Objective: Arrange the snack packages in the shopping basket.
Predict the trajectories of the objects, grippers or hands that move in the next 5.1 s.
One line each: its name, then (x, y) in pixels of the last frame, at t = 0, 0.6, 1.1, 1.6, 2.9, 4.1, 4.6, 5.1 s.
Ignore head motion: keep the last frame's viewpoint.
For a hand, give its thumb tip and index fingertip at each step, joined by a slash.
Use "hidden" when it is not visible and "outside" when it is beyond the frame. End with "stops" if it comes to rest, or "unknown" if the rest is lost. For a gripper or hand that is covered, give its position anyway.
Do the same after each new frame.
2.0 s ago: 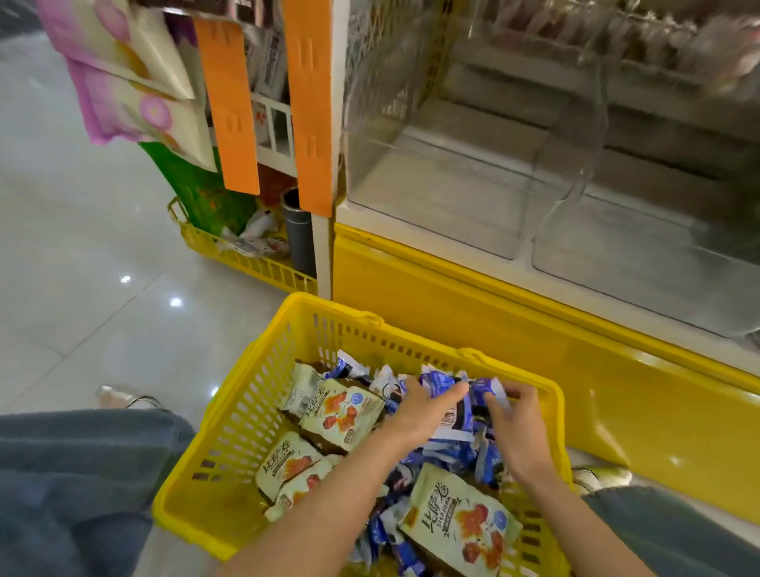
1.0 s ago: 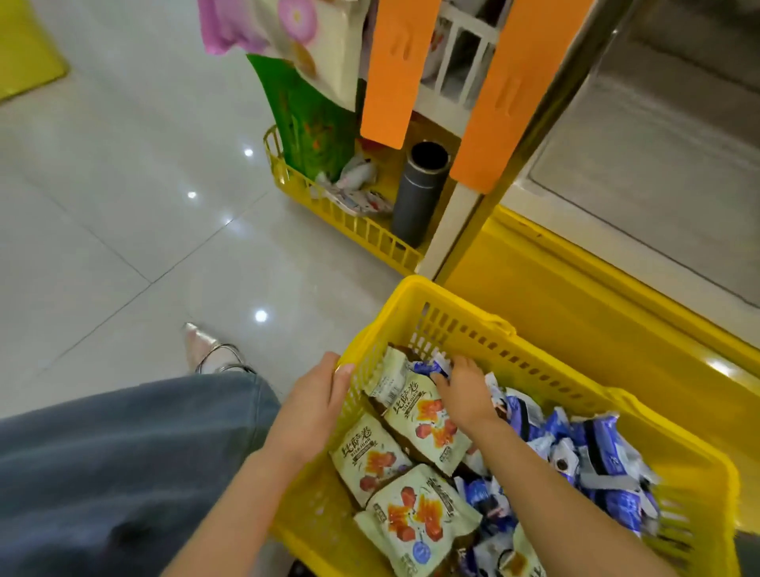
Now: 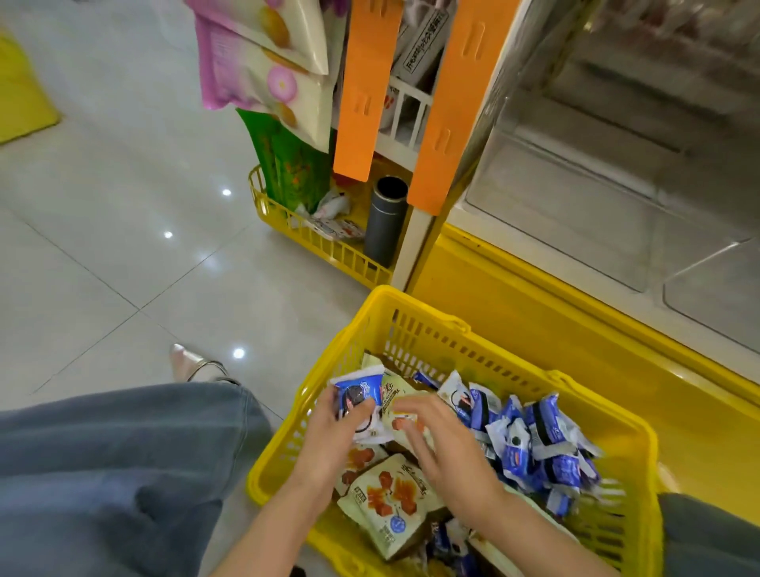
cream and brown snack bag: (522, 538) (522, 538) (522, 538) (522, 538) outside (379, 408) (397, 367) (382, 372)
cream and brown snack bag: (392, 502) (392, 502) (392, 502) (392, 502) (413, 516) (339, 459) stops
blue and white cookie packet: (360, 401) (361, 392) (373, 394) (548, 420) (544, 431) stops
blue and white cookie packet: (427, 381) (420, 375) (422, 351) (605, 429) (611, 451) stops
left hand: (374, 398)/(364, 380) (372, 391)/(362, 373) (384, 391)/(372, 369) (564, 425)/(540, 388) (418, 519)/(391, 464) (356, 405)/(350, 379) (314, 378)/(316, 360) (313, 380)/(315, 387)
right hand: (398, 420)/(385, 406) (424, 374)/(424, 371) (437, 349)/(441, 354) (631, 425)/(631, 426) outside/(502, 529) (418, 389)/(383, 401) (403, 354)/(418, 366) (414, 380)/(423, 363)

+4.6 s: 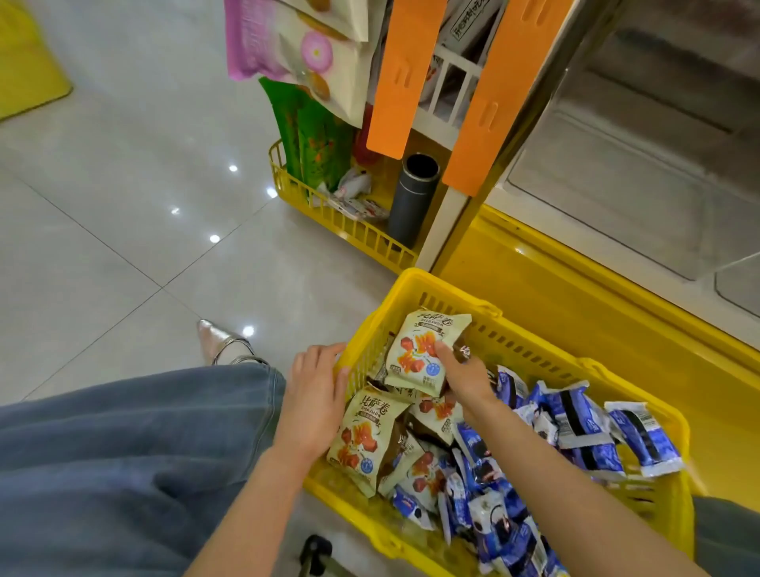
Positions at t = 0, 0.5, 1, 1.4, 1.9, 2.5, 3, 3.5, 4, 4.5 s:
cream and brown snack bag: (425, 351) (408, 355) stops
blue and white cookie packet: hidden hidden hidden (463, 487) (485, 496) (491, 484) (505, 483) (486, 462) (488, 451) (524, 393)
blue and white cookie packet: hidden hidden hidden hidden hidden (537, 539) (535, 527) (491, 446) (485, 442) (540, 391)
blue and white cookie packet: hidden hidden (491, 513) (511, 531) (561, 459) (554, 436) hidden hidden hidden hidden
blue and white cookie packet: hidden hidden hidden hidden hidden hidden hidden hidden (492, 545) (573, 416)
left hand: (347, 361)/(347, 343) (346, 363)/(346, 370) (458, 457)/(453, 448) (475, 487)/(439, 456) (488, 487)/(482, 471) (481, 446)/(476, 424) (491, 461)/(488, 433) (498, 467)/(487, 432) (493, 461)/(481, 426) (566, 403)/(503, 367)
right hand: (433, 338)/(445, 350) (444, 365)/(452, 348) (478, 523)/(490, 478) (490, 542)/(500, 509) (546, 442)/(556, 427) (538, 573)/(529, 549) (549, 494)/(549, 515) (528, 488)/(520, 502) (491, 551)/(495, 527) (574, 417)/(582, 398)

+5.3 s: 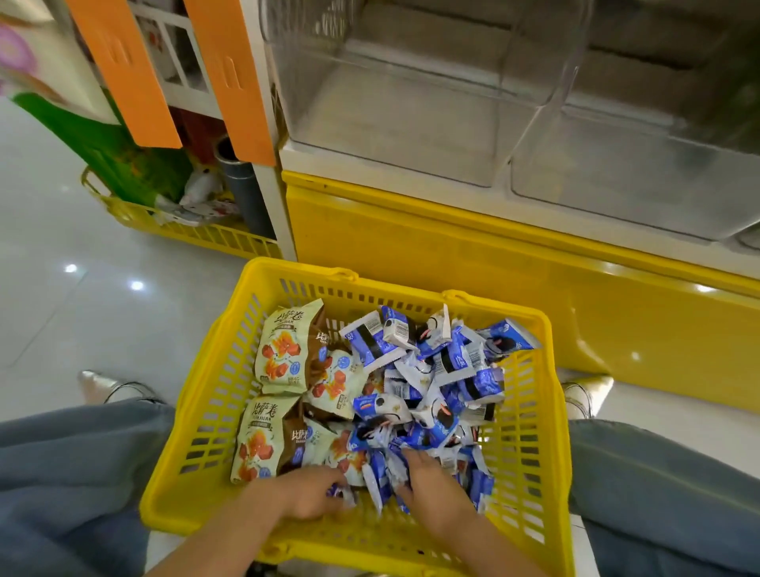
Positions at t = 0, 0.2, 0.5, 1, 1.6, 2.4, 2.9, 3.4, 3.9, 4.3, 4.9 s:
cream and brown snack bag: (336, 383) (336, 383) (336, 383) (336, 383) (336, 383) (336, 383) (336, 383) (336, 383) (325, 383) (358, 415) (261, 433)
blue and white cookie packet: (341, 491) (343, 492) (347, 493) (371, 396) (381, 304) (377, 306) (377, 306) (377, 306) (377, 306) hidden hidden
blue and white cookie packet: (398, 468) (395, 467) (393, 472) (445, 334) (440, 329) (440, 329) hidden hidden hidden hidden hidden
blue and white cookie packet: hidden hidden hidden hidden (386, 408) (368, 417) (455, 314) (419, 325) stops
blue and white cookie packet: hidden hidden hidden (438, 417) (438, 417) (412, 431) (498, 335) (506, 378) stops
left hand: (351, 498)/(349, 477) (353, 501)/(348, 475) (359, 487)/(349, 480) (384, 390)/(365, 367) (384, 337)/(388, 319) (379, 408)/(365, 392) (460, 320)/(460, 286) (217, 356)/(213, 332) (198, 379)/(205, 395) (199, 381)/(205, 400) (191, 379)/(206, 397)
right hand: (397, 477)/(397, 438) (392, 470)/(399, 451) (403, 457)/(395, 452) (464, 324)/(465, 316) (440, 340)/(437, 326) (411, 435)/(422, 432) (508, 348)/(519, 331) (360, 401)/(367, 383) (348, 388)/(364, 402) (388, 398)/(401, 398) (271, 377)/(274, 372)

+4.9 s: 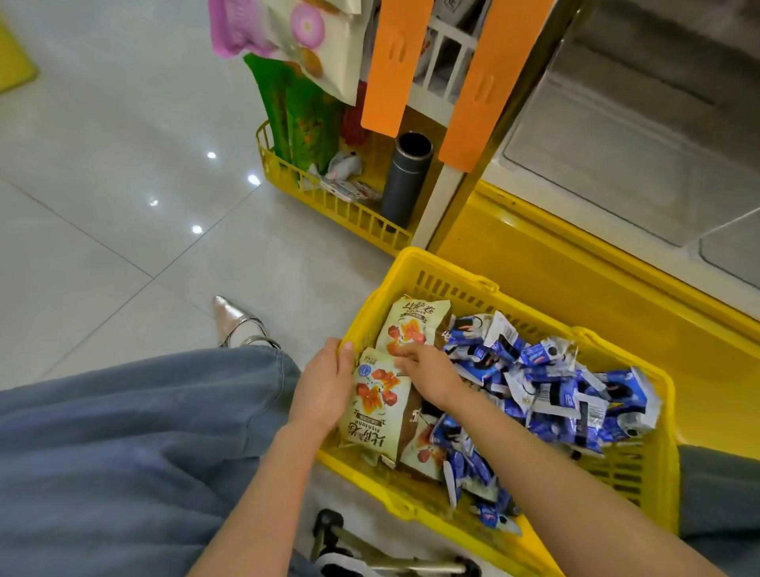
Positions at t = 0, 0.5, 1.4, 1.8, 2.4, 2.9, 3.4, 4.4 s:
cream and brown snack bag: (380, 402) (391, 381) stops
cream and brown snack bag: (424, 447) (424, 447) (424, 447) (424, 447) (424, 447) (427, 448) (430, 449) (522, 412)
blue and white cookie packet: hidden hidden (487, 452) (488, 449) (478, 326) (460, 336) stops
blue and white cookie packet: hidden hidden (520, 464) (527, 480) (524, 349) (524, 356) stops
left hand: (348, 337)/(353, 357) (462, 382)/(471, 367) (511, 461)/(487, 435) (491, 447)/(477, 446) (493, 330)/(489, 319) (475, 418)/(469, 404) (444, 428)/(438, 417) (483, 377)/(485, 393)
right hand: (397, 356)/(394, 352) (510, 437)/(504, 419) (517, 459)/(531, 464) (533, 484)/(535, 479) (534, 344)/(544, 326) (520, 460)/(515, 451) (515, 466)/(508, 465) (520, 434)/(528, 399)

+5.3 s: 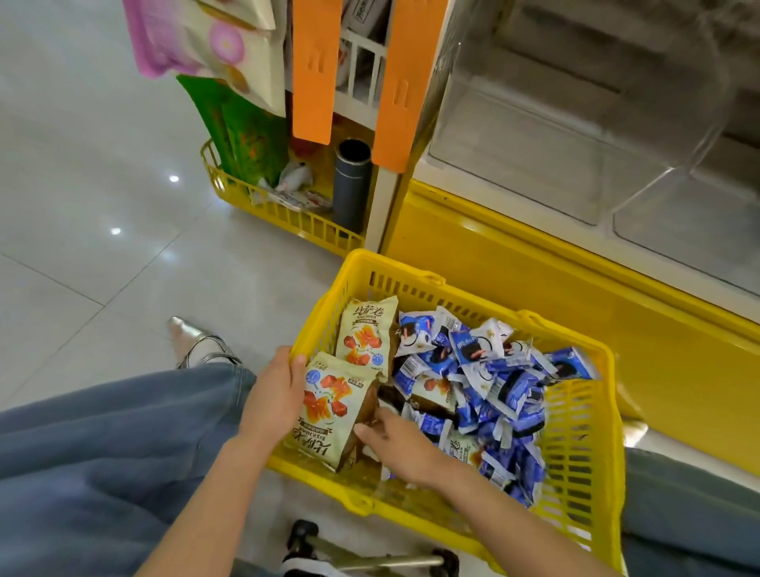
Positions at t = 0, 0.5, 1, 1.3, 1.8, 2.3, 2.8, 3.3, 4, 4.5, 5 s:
blue and white cookie packet: hidden (516, 391) (505, 395) (497, 393) (490, 372) (484, 381) (475, 392) hidden hidden hidden hidden
blue and white cookie packet: hidden hidden hidden hidden hidden hidden hidden hidden (478, 369) (505, 377) (501, 487)
left hand: (301, 349)/(303, 364) (446, 384)/(446, 374) (476, 368)/(451, 378) (478, 399)/(484, 408) (493, 361)/(484, 327) (485, 337)/(464, 319) (495, 399)/(479, 379) (453, 461)/(461, 438) (450, 353)/(435, 322) (470, 366)/(479, 350) (461, 479)/(455, 449)
right hand: (353, 421)/(361, 407) (516, 399)/(546, 386) (496, 395)/(517, 393) (498, 406)/(496, 405) (522, 369)/(547, 353) (500, 367)/(518, 374) (508, 389)/(520, 383) (483, 471)/(486, 450) (472, 361)/(497, 366) (502, 376)/(512, 366) (516, 496)/(514, 459)

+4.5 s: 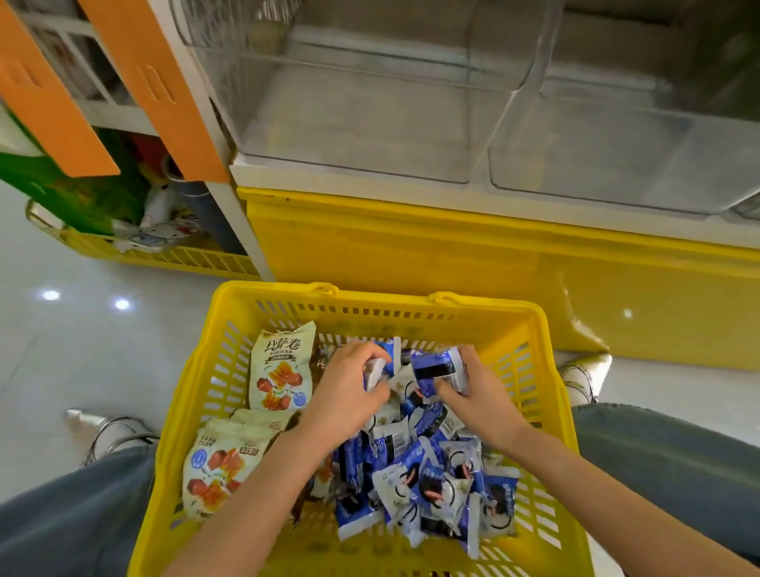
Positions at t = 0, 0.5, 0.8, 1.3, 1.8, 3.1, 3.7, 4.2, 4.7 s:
cream and brown snack bag: (370, 402) (370, 402) (370, 402) (370, 402) hidden (383, 396) (380, 356) (252, 310) (205, 346)
cream and brown snack bag: hidden hidden hidden hidden hidden (415, 393) (440, 366) (345, 357) (249, 413)
blue and white cookie packet: (438, 371) (463, 492) (432, 470) (432, 470) (432, 470) (432, 470) hidden hidden hidden
blue and white cookie packet: hidden (412, 390) (412, 390) (407, 383) (412, 419) hidden hidden hidden hidden
left hand: (389, 379)/(393, 358) (406, 514)/(400, 473) (369, 386)/(371, 358) (383, 372)/(378, 336) (390, 387)/(374, 349) (386, 375)/(386, 360) (363, 325)/(357, 332) (177, 306)/(178, 315) (92, 340)/(104, 354)
right hand: (429, 377)/(436, 364) (471, 510)/(467, 460) (436, 408)/(443, 368) (390, 388)/(415, 359) (399, 380)/(415, 373) (418, 374)/(430, 379) (458, 349)/(463, 356) (372, 329)/(376, 344) (263, 309)/(275, 307)

